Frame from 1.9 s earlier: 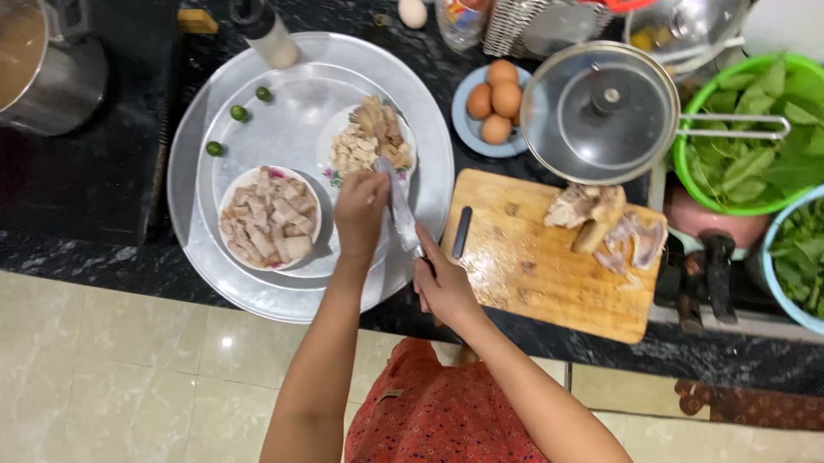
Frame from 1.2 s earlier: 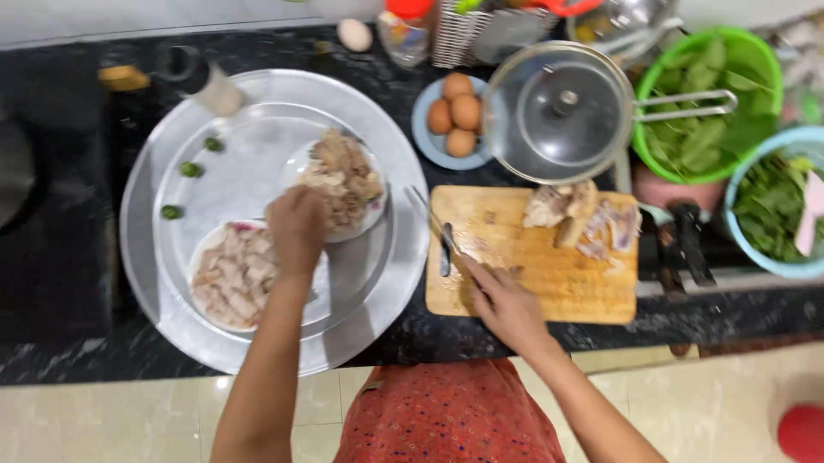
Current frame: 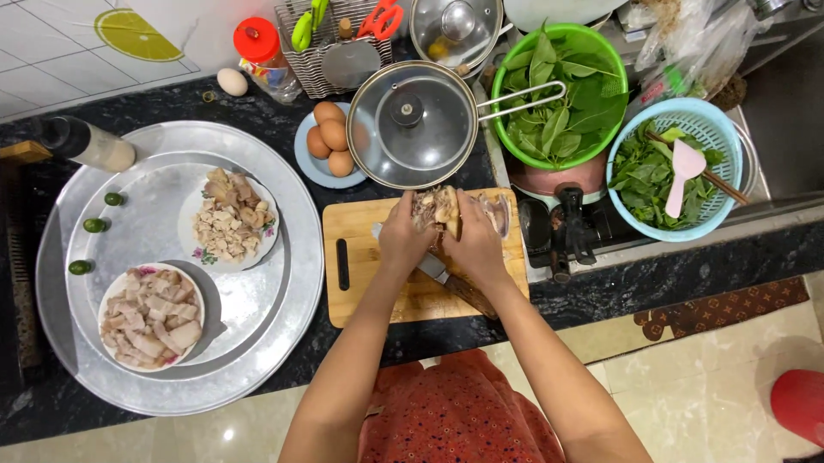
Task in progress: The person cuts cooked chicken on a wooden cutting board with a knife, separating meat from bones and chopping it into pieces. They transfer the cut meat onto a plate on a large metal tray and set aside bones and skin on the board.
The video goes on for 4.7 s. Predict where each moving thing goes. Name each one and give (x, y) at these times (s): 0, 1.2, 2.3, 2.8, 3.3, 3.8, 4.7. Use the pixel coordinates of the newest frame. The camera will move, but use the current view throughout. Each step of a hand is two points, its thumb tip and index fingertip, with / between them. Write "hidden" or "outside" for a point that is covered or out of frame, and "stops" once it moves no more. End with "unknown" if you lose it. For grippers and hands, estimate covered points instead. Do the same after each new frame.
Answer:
large cooked chicken piece: (436, 211) (411, 230) (411, 232) (395, 238) (391, 243) (403, 257) (382, 245)
left hand: (435, 228)/(409, 185) (407, 234)/(404, 218) (414, 249)/(399, 218) (403, 230)/(401, 225) (382, 230)/(390, 224) (387, 249)/(400, 239) (388, 239)/(392, 231)
right hand: (448, 232)/(461, 189) (419, 236)/(422, 201) (437, 236)/(430, 225) (419, 251)/(416, 234) (431, 259)/(418, 243) (439, 261)/(426, 257) (400, 247)/(408, 224)

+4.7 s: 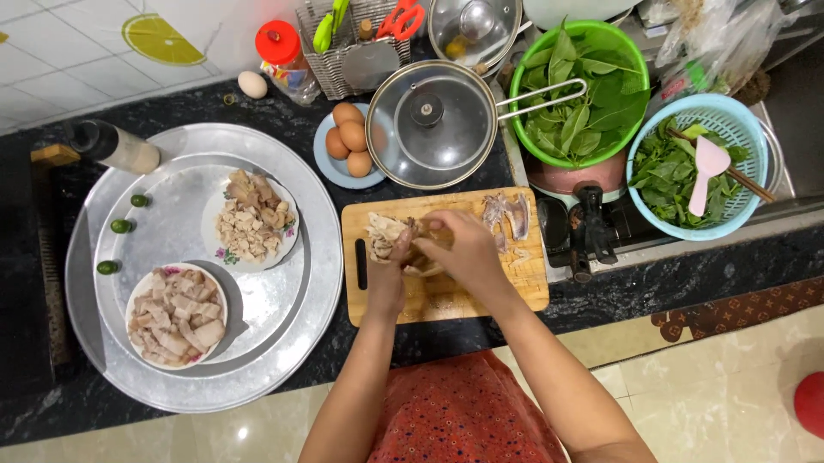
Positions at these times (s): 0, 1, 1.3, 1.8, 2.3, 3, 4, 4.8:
kitchen knife with wooden handle: hidden hidden hidden (467, 266) (478, 297) (467, 283) (440, 233) (444, 248)
large cooked chicken piece: (399, 240) (413, 242) (409, 244) (400, 231) (420, 230) (429, 232) (432, 221) (428, 233)
left hand: (406, 234)/(409, 226) (411, 245)/(392, 195) (431, 291)/(417, 279) (401, 257)/(389, 241) (409, 251)/(405, 235) (404, 237)/(390, 231) (416, 235)/(411, 235) (406, 245)/(409, 244)
right hand: (419, 242)/(426, 219) (426, 225)/(425, 220) (435, 240)/(436, 219) (486, 292)/(478, 256) (495, 331)/(486, 290) (487, 320)/(470, 280) (451, 281)/(439, 239) (460, 300)/(447, 261)

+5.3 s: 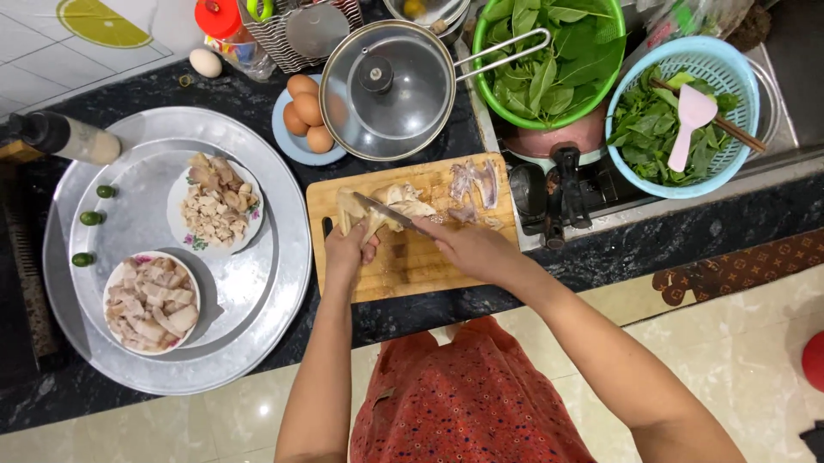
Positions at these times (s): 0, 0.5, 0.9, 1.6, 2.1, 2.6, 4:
kitchen knife with wooden handle: (400, 220) (387, 225) (406, 232) (389, 228) (428, 224) (412, 216) (412, 216)
large cooked chicken piece: (386, 208) (382, 207) (390, 210) (403, 229) (391, 222) (393, 238) (377, 251)
left hand: (363, 221)/(369, 225) (378, 232)/(386, 239) (369, 229)/(375, 234) (388, 253)/(380, 232) (372, 231)/(365, 230) (372, 238)/(369, 232) (357, 206)/(373, 212)
right hand: (437, 246)/(415, 218) (439, 270)/(404, 233) (442, 279)/(429, 239) (417, 263)/(408, 229) (463, 273)/(458, 233) (389, 246)/(388, 217) (379, 286)/(374, 253)

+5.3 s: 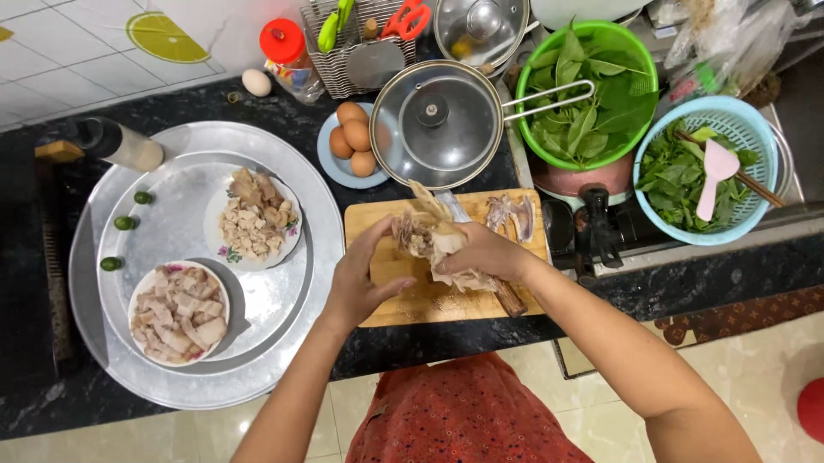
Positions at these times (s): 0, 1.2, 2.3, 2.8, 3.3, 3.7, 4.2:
large cooked chicken piece: (438, 244) (409, 246) (407, 240) (408, 230) (417, 241) stops
left hand: (406, 271)/(383, 217) (397, 216)/(416, 223) (363, 203)/(384, 220) (385, 208)/(401, 226) (402, 230)/(415, 239) (404, 238)/(413, 242) (402, 237)/(406, 236)
right hand: (441, 269)/(431, 252) (414, 253)/(413, 237) (479, 314)/(481, 288) (463, 298)/(473, 260) (434, 232)/(427, 215) (427, 236)/(423, 226) (428, 248)/(420, 239)

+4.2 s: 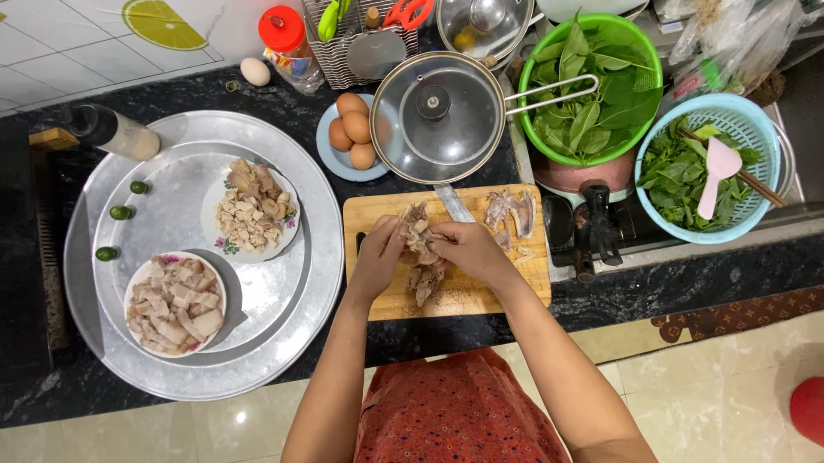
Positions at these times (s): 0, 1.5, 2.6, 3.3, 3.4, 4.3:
large cooked chicken piece: (418, 240) (390, 270) (389, 249) (400, 246) stops
bony chicken piece: hidden (426, 267) (420, 281) (503, 219) (501, 226) (501, 226)
left hand: (403, 232)/(407, 232) (376, 248)/(391, 260) (380, 257)/(377, 234) (402, 257)/(400, 246) (406, 257)/(403, 249) (411, 249)/(410, 236)
right hand: (429, 244)/(422, 235) (491, 222)/(483, 215) (436, 286)/(412, 260) (451, 239)/(473, 204) (431, 247)/(448, 215) (430, 273)/(438, 266)

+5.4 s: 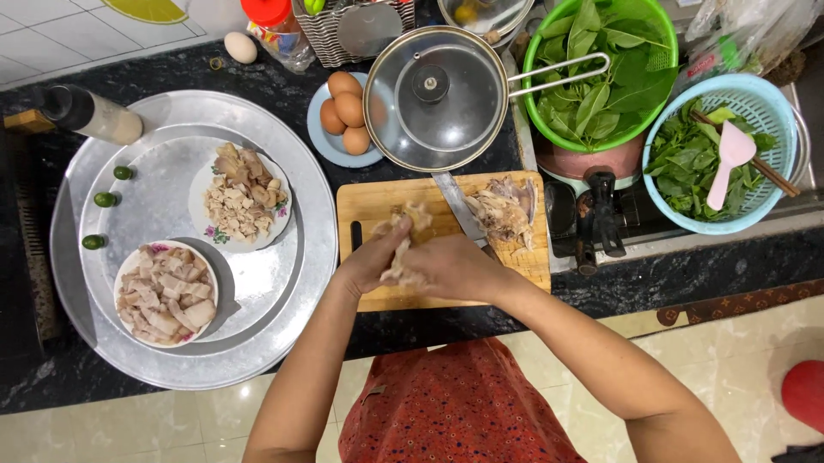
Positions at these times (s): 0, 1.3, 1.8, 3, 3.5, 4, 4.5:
kitchen knife with wooden handle: (469, 223) (469, 223) (469, 223) (469, 223) (469, 223) (474, 232) (424, 274)
large cooked chicken piece: (403, 244) (413, 259) (378, 269) (412, 238) (404, 252) (389, 260) (394, 264)
cooked chicken wing: hidden hidden (451, 230) hidden (431, 230) stops
left hand: (403, 226)/(416, 237) (388, 227)/(404, 256) (355, 241)/(374, 247) (414, 237)/(416, 230) (408, 252)/(400, 255) (392, 252)/(383, 249) (395, 247)/(381, 253)
right hand: (408, 289)/(410, 274) (420, 253)/(414, 260) (442, 193)/(437, 196) (423, 222)/(425, 228) (444, 248)/(440, 225) (491, 282)/(496, 240) (455, 328)/(448, 284)

